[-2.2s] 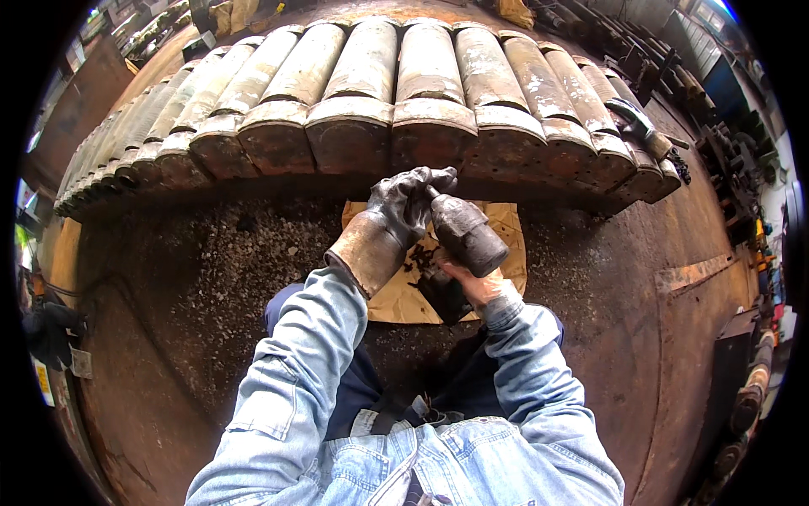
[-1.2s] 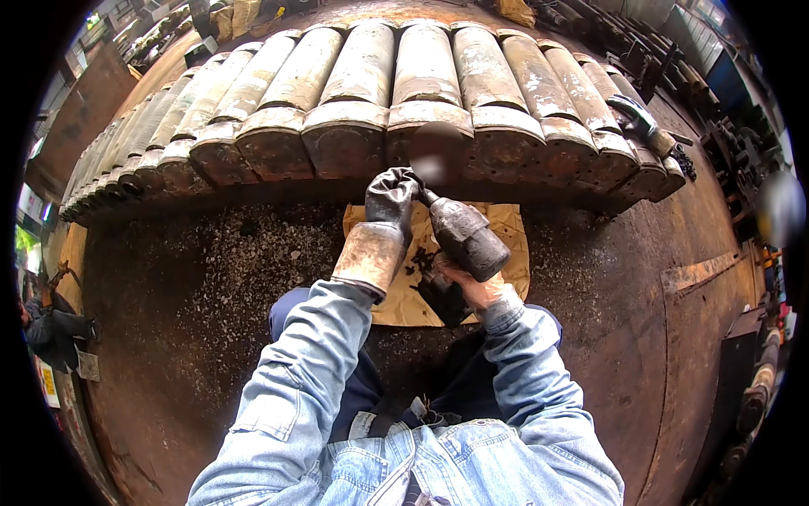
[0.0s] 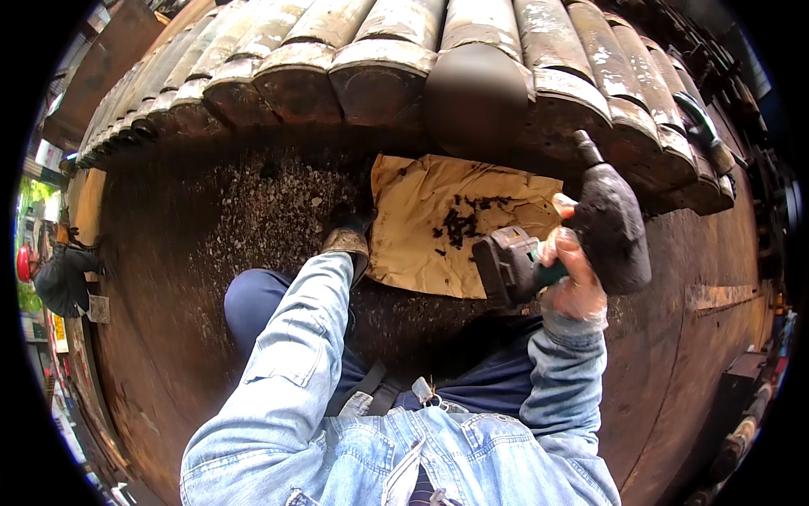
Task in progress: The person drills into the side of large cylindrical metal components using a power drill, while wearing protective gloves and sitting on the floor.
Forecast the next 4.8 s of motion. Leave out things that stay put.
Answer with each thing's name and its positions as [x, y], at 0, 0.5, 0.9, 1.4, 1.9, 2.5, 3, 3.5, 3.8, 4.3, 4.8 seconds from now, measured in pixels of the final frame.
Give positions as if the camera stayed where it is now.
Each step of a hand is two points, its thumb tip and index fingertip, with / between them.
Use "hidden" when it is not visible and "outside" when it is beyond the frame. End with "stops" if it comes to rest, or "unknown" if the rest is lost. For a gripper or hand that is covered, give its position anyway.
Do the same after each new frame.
black cordless power drill: [592, 240] [586, 232] [578, 223] [563, 220] [560, 210] [527, 213] [490, 215] [481, 193] [446, 272] [361, 247] [415, 242]
brown paper sheet with small bolts: [461, 228] [463, 222] [438, 222] [382, 215] [372, 220] stops
left hand: [368, 233]/[367, 229] [387, 235]/[381, 233] [350, 223]/[337, 223] [301, 198]/[290, 203] [266, 197]/[258, 197] unknown
right hand: [565, 240]/[564, 210] [559, 234]/[561, 206] [550, 225]/[552, 200] [539, 220]/[537, 197] [532, 218]/[532, 190] [498, 222]/[499, 195] [467, 222]/[465, 199] [447, 206]/[472, 190] [398, 274]/[424, 252] [328, 234]/[347, 211] [376, 225]/[393, 210]

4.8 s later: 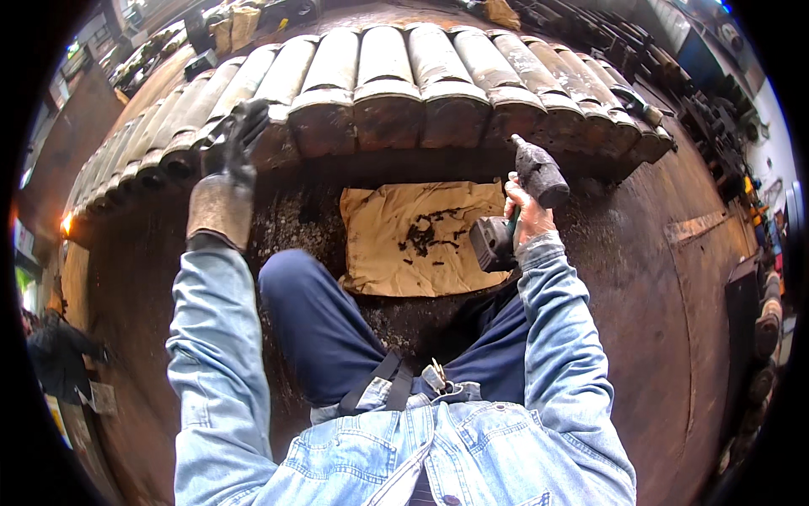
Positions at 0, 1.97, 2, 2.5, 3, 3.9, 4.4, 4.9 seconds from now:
black cordless power drill: [532, 190] [492, 150] [493, 150] [502, 156] [471, 184] [464, 183] [466, 180] [471, 178]
left hand: [273, 143]/[289, 139] [409, 117]/[433, 138] [411, 117]/[434, 137] [419, 113]/[436, 132] [438, 122]/[456, 139] [427, 125]/[443, 128] [424, 136]/[433, 131] [422, 139]/[426, 139]
right hand: [507, 185]/[509, 178] [482, 149]/[487, 135] [482, 149]/[488, 135] [484, 160]/[486, 150] [456, 199]/[453, 191] [448, 198]/[446, 185] [449, 194]/[447, 183] [453, 189]/[451, 180]

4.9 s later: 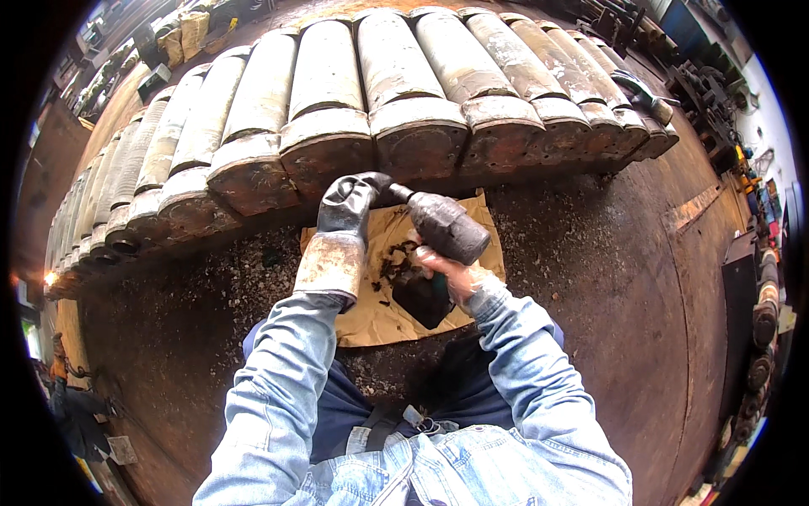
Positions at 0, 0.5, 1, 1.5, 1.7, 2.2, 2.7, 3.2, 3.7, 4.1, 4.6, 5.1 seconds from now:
black cordless power drill: [442, 238] [485, 211] [479, 213] [477, 213] [475, 213] [467, 210] [464, 210] [472, 209] [463, 231] [435, 250] [425, 247] [428, 249]
left hand: [375, 185]/[382, 183] [400, 219]/[384, 199] [397, 218]/[382, 196] [399, 216]/[385, 196] [397, 218]/[385, 197] [398, 224]/[385, 203] [393, 227]/[383, 204] [394, 212]/[390, 203] [389, 192]/[396, 200] [387, 184]/[419, 198] [380, 191]/[401, 185] [384, 210]/[392, 204]
right hand: [420, 257]/[417, 240] [459, 214]/[458, 212] [454, 221]/[454, 214] [454, 214]/[451, 210] [448, 221]/[448, 213] [464, 210]/[467, 197] [447, 213]/[456, 201] [456, 218]/[463, 204] [437, 247]/[442, 233] [410, 275]/[404, 249] [407, 279]/[398, 233] [409, 281]/[401, 232]

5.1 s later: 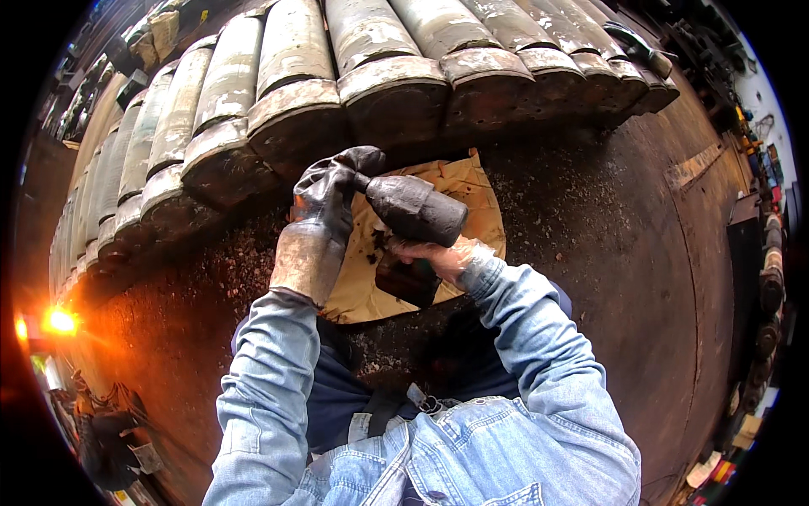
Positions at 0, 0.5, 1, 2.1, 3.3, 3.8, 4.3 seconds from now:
black cordless power drill: [413, 220] [405, 267] [415, 260] [445, 185] [430, 187] [432, 184] [435, 191]
right hand: [395, 257]/[382, 205] [402, 240]/[391, 222] [412, 219]/[403, 202] [428, 209]/[422, 203] [429, 187]/[429, 174] [427, 198]/[431, 173] [417, 208]/[428, 183]

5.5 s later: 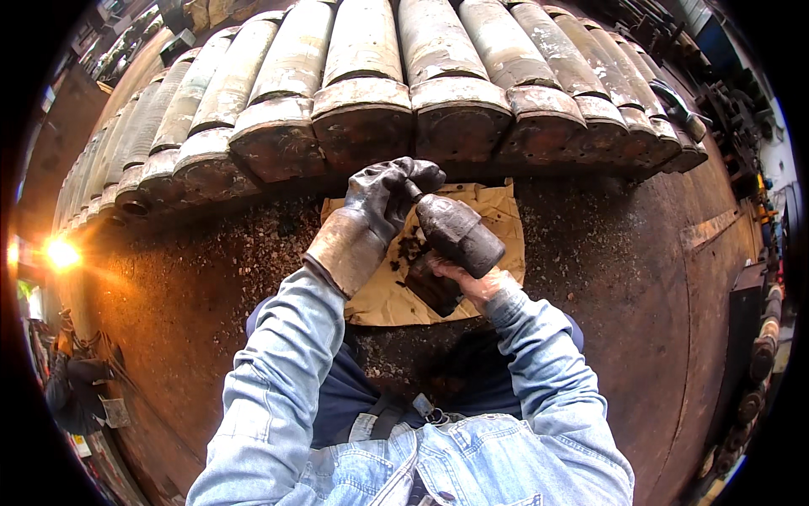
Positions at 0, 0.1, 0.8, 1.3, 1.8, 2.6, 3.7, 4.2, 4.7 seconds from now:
black cordless power drill: [453, 243] [453, 243] [461, 206] [454, 201] [445, 196] [452, 209] [453, 235] [458, 219] [471, 174]
left hand: [404, 170]/[421, 166] [401, 168]/[421, 164] [417, 193]/[395, 176] [420, 184]/[405, 174] [416, 182]/[403, 173] [402, 166]/[399, 176] [405, 160]/[408, 160] [407, 166]/[411, 165] [416, 180]/[401, 174]
right hand: [431, 271]/[431, 221] [432, 266]/[430, 235] [438, 216]/[444, 207] [428, 208]/[431, 203] [436, 203]/[438, 189] [427, 221]/[435, 191] [429, 261]/[430, 226] [434, 236]/[437, 221] [441, 185]/[442, 171]

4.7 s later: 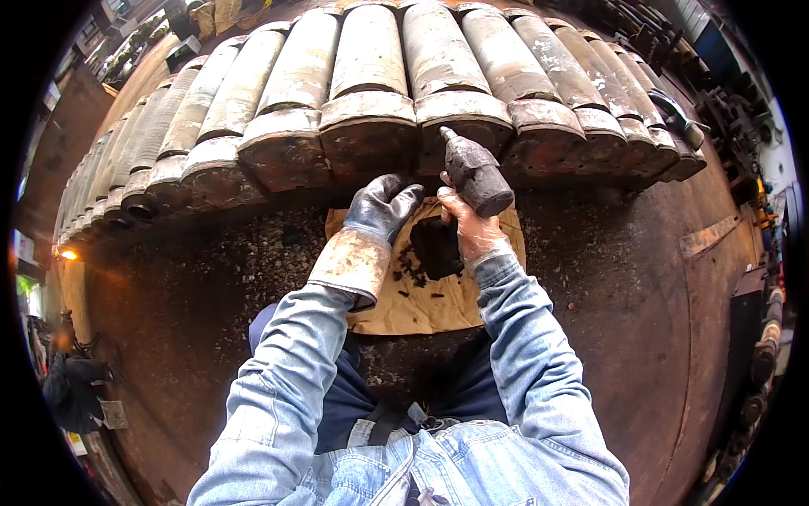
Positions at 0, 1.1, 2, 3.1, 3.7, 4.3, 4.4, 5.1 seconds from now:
black cordless power drill: [470, 185] [449, 183] [455, 246] [458, 244] [455, 239] [460, 225] [461, 217] [431, 187]
left hand: [417, 191]/[402, 185] [403, 190]/[400, 182] [410, 160]/[437, 177] [413, 171]/[425, 175] [407, 176]/[418, 171] [403, 189]/[406, 184] [407, 193]/[410, 187] [370, 183]/[369, 176]
right hand: [442, 196]/[442, 182] [436, 195]/[449, 178] [431, 265]/[436, 213] [436, 267]/[437, 240] [432, 259]/[435, 244] [434, 239]/[437, 228] [435, 231]/[438, 224] [404, 201]/[405, 191]

